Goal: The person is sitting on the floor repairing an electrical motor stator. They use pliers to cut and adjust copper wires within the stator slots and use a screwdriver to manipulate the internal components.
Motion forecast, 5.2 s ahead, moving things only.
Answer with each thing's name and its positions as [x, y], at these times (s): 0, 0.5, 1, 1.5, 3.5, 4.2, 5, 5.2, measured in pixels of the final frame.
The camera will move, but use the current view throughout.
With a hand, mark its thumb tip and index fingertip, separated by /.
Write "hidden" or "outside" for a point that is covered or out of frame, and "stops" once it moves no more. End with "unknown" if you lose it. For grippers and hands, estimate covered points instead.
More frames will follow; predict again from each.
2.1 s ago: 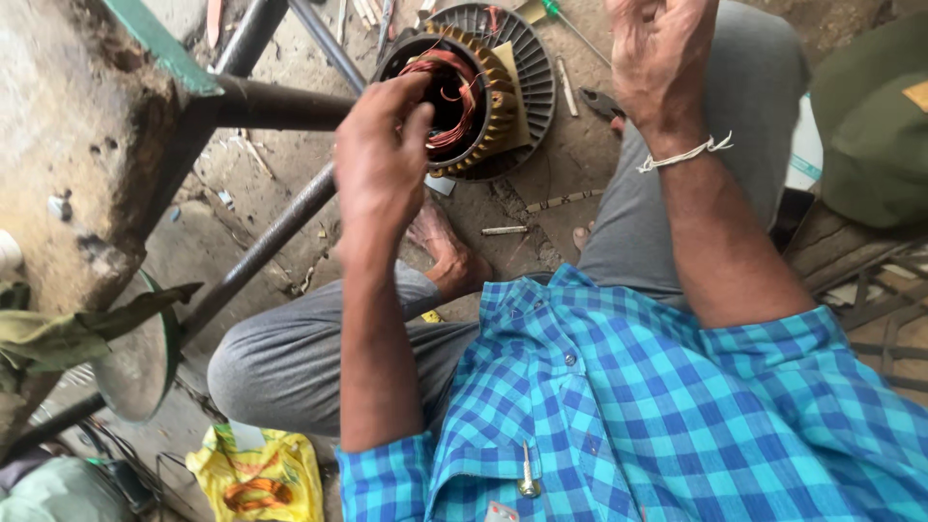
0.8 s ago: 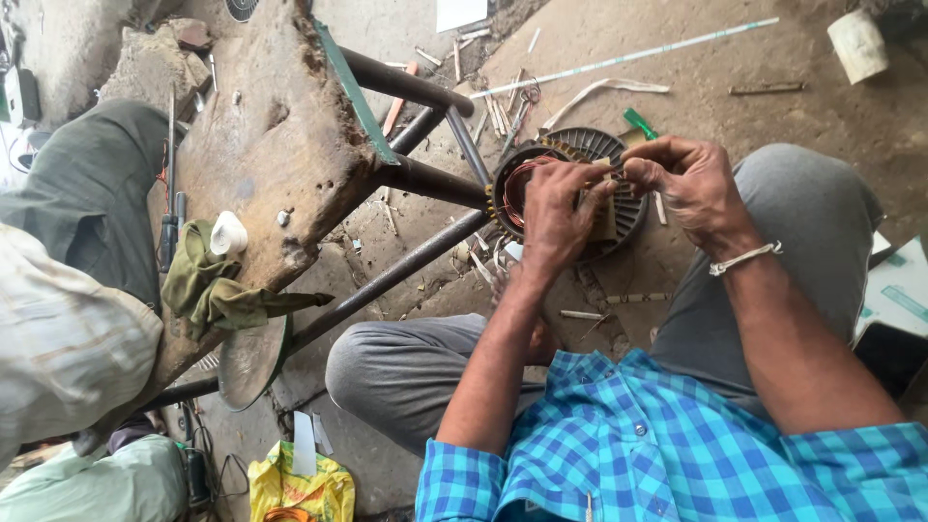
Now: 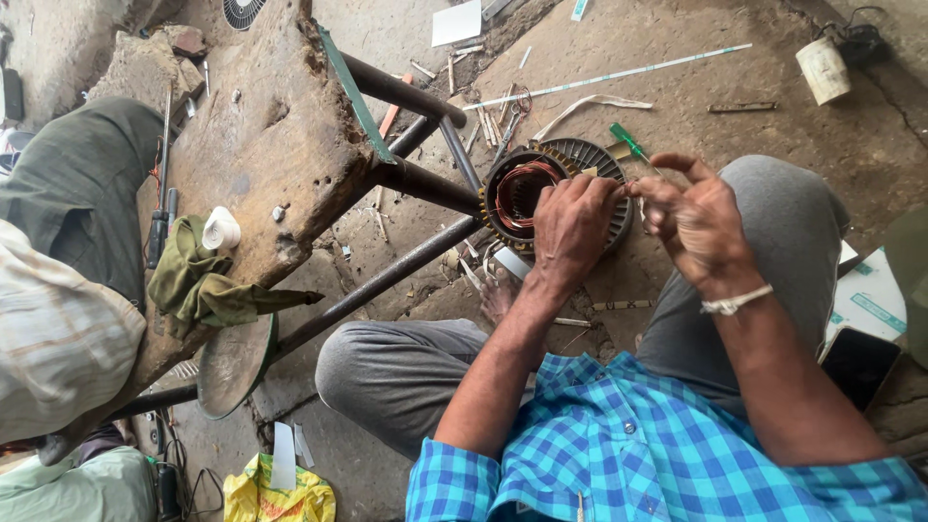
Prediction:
metal scissors: hidden hidden hidden [801, 223] hidden [670, 250] [697, 237] [701, 235]
left hand: [621, 195]/[612, 189] [614, 182]/[614, 177] [589, 129]/[600, 128] [603, 95]/[607, 103] [543, 258]/[535, 238] [598, 273]/[606, 275] [545, 200]/[542, 182] [555, 205]/[552, 195]
right hand: [646, 184]/[654, 160] [726, 185]/[669, 152] outside/[911, 194] outside unknown

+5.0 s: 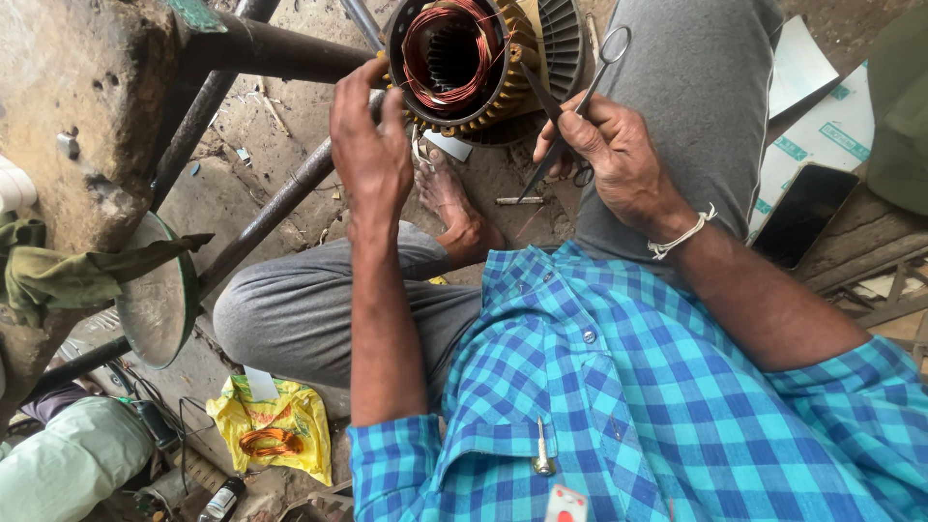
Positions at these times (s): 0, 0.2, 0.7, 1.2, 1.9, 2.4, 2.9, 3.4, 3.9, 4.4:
metal scissors: [566, 123] [570, 119] [569, 116] [560, 117] [429, 168] [382, 217] [365, 295] [372, 194] [417, 150] [403, 183]
copper wire lead: hidden hidden [422, 96] [403, 109] [439, 217] [410, 225] [383, 233] [398, 243] [388, 208] [397, 204]
left hand: [395, 95]/[386, 70] [413, 98]/[406, 86] [410, 93]/[403, 95] [398, 120]/[398, 110] [444, 266]/[457, 252] [436, 291]/[417, 266] [387, 291]/[404, 278] [393, 303]/[406, 278] [398, 283]/[397, 281] [398, 286]/[394, 281]
right hand: [566, 115]/[548, 138] [569, 112]/[550, 134] [563, 111]/[546, 135] [562, 109]/[546, 131] [459, 184]/[443, 162] [432, 228]/[393, 209] [418, 267]/[371, 255] [426, 231]/[370, 203] [436, 173]/[402, 126] [425, 217]/[380, 186]

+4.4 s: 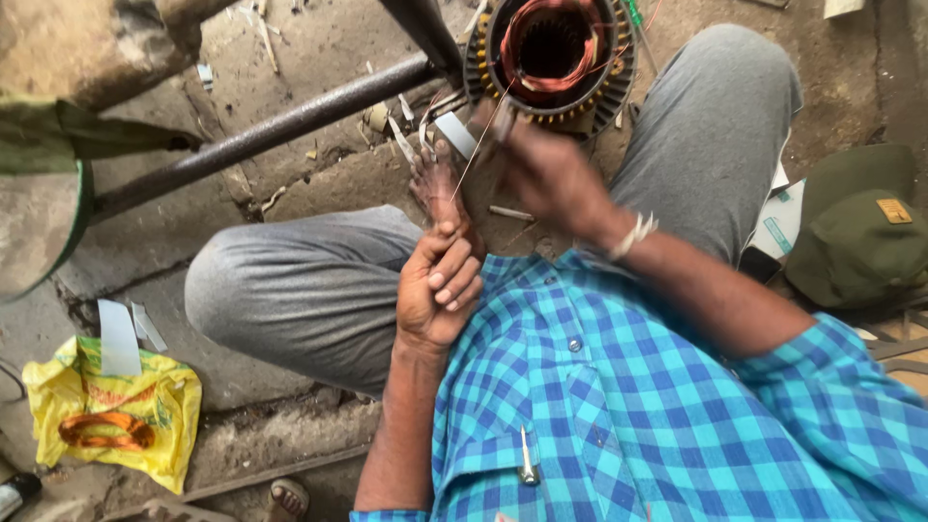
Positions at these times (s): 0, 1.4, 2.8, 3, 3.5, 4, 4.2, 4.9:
metal scissors: [499, 130] [467, 182] [529, 94] [511, 96] [510, 103] [459, 198] [506, 85] [567, 99]
copper wire lead: [476, 152] [490, 124] [492, 161] [477, 163] [474, 155] [485, 146] [476, 167] [450, 131]
left hand: [446, 238]/[448, 230] [447, 230]/[463, 227] [476, 228]/[489, 226] [449, 217]/[463, 210] [440, 215]/[457, 207] [450, 218]/[465, 213] [457, 234]/[464, 224] [379, 174]/[386, 156]
right hand: [496, 175]/[469, 127] [497, 199]/[465, 134] [529, 133]/[529, 74] [516, 135]/[513, 82] [497, 163]/[489, 104] [488, 199]/[460, 157] [513, 152]/[487, 99] [556, 141]/[550, 97]

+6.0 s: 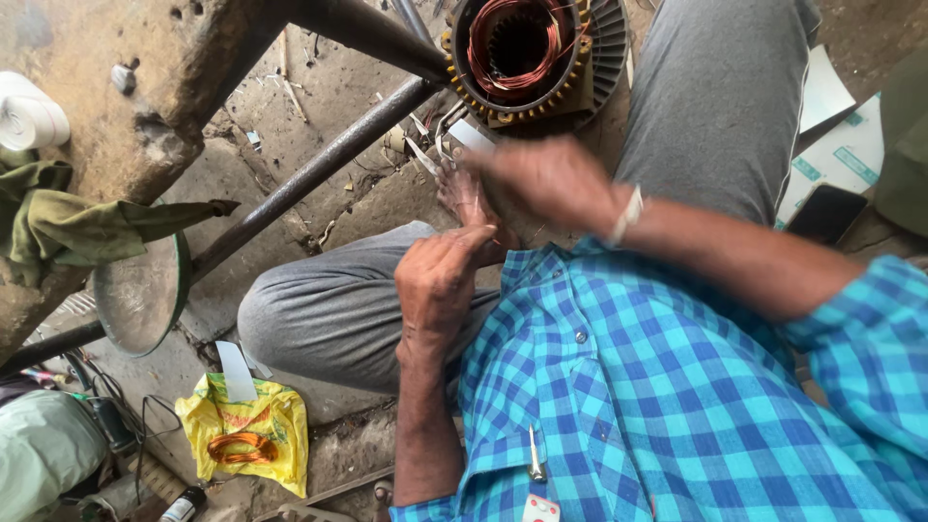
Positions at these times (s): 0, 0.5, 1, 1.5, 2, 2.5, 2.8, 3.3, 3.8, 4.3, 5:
metal scissors: [471, 157] [444, 211] [473, 152] [523, 96] [469, 116] [477, 141] [484, 108] [460, 112] [466, 97] [511, 92] [435, 208]
copper wire lead: [476, 196] [471, 155] [452, 170] [454, 171] [480, 186] [477, 184] [456, 184] [454, 189] [484, 172] [468, 176] [444, 164]
left hand: [479, 245]/[486, 227] [449, 235]/[450, 222] [406, 231]/[414, 220] [451, 223]/[454, 211] [478, 251]/[493, 246] [475, 254]/[489, 253] [416, 244]/[419, 253] [426, 246]/[427, 257] [480, 256]/[484, 245] [447, 243]/[440, 238] [407, 239]/[403, 237]
right hand: [499, 178]/[459, 150] [481, 215]/[450, 176] [498, 191]/[465, 149] [530, 137]/[519, 84] [501, 148]/[473, 112] [503, 171]/[464, 136] [489, 162]/[472, 116] [483, 166]/[462, 118] [501, 134]/[480, 106] [519, 138]/[501, 83] [468, 216]/[426, 178]

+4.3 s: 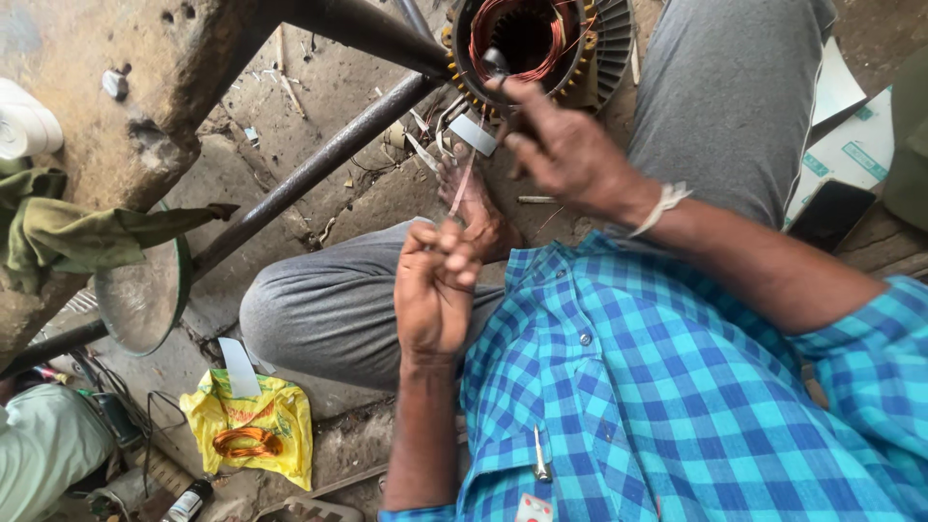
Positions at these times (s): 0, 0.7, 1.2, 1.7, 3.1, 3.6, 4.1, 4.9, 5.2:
motor stator with copper windings: [521, 43] [521, 43] [521, 43] [521, 43] [521, 43] [521, 43] [490, 52] [499, 47] [499, 47]
metal scissors: [506, 96] [432, 212] [471, 138] [487, 142] [669, 49] hidden hidden [617, 80] [602, 102]
copper wire lead: [464, 180] [442, 167] [418, 196] [474, 211] hidden [468, 173] [468, 173] hidden hidden
left hand: [443, 247]/[437, 242] [403, 243]/[400, 241] [436, 247]/[439, 241] [505, 272]/[510, 254] [476, 125]/[477, 105] [491, 118]/[442, 117] [492, 124]/[436, 112] [418, 52]/[384, 27] [495, 116]/[494, 101]
right hand: [514, 142]/[497, 87] [465, 219]/[422, 182] [504, 189]/[466, 152] [530, 168]/[475, 143] [668, 36]/[671, 8] unknown

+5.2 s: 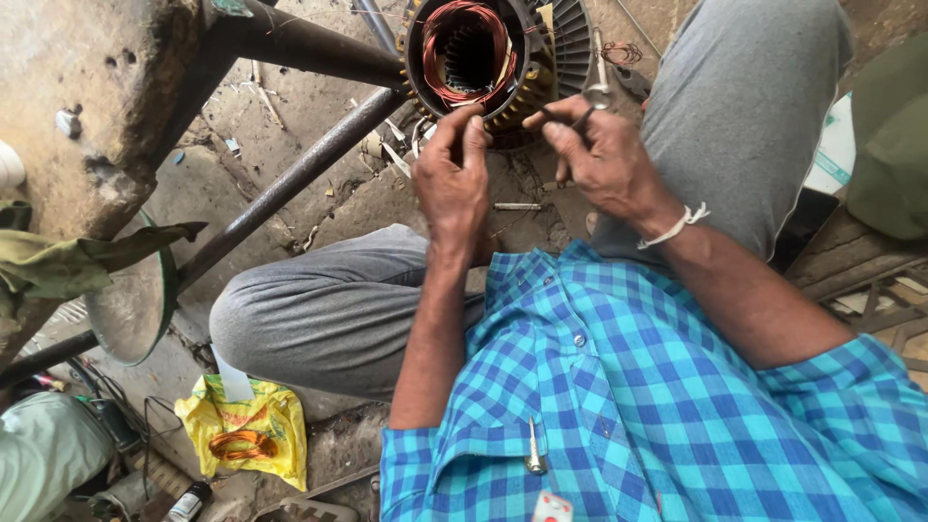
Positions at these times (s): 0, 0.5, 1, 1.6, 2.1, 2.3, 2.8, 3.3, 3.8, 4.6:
metal scissors: [583, 116] [546, 137] [549, 126] [542, 159] [623, 104] [620, 119] [654, 94] [652, 86] [588, 153] [572, 134]
left hand: [476, 126]/[476, 111] [485, 117]/[476, 120] [506, 132]/[510, 130] [414, 160]/[397, 150] [367, 158]/[367, 142] [400, 152]/[396, 149] [437, 186]/[421, 181] [395, 191]/[392, 188] [459, 187]/[458, 184] [490, 216]/[493, 201]
right hand: [549, 126]/[536, 120] [533, 133]/[521, 140] [545, 136]/[532, 142] [532, 157]/[519, 168] [633, 80]/[611, 91] [614, 97]/[597, 116] [653, 77]/[632, 90] [664, 57]/[643, 65] [582, 157]/[569, 168] [570, 140]/[553, 114]

